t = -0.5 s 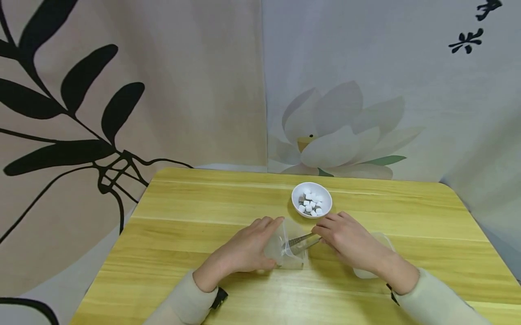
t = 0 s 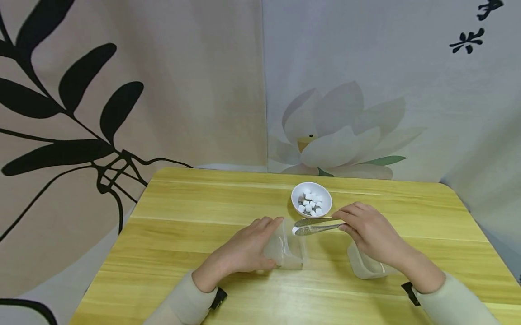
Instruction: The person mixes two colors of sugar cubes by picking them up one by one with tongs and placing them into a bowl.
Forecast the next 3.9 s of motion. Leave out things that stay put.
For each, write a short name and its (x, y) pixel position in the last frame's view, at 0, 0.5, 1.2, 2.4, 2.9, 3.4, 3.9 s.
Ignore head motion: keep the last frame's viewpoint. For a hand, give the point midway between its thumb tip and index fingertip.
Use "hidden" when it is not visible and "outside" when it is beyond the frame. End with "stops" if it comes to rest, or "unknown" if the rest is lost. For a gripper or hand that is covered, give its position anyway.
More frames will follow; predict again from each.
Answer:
metal tongs: (324, 224) (340, 197) (343, 199) (375, 203) (385, 209) (383, 217) (378, 222)
white sugar cube: (296, 230) (310, 196) stops
left hand: (274, 239) (272, 240) (262, 247) (262, 252) (263, 246) (267, 246) (267, 248)
right hand: (331, 222) (346, 201) (347, 203) (379, 208) (389, 216) (387, 223) (382, 228)

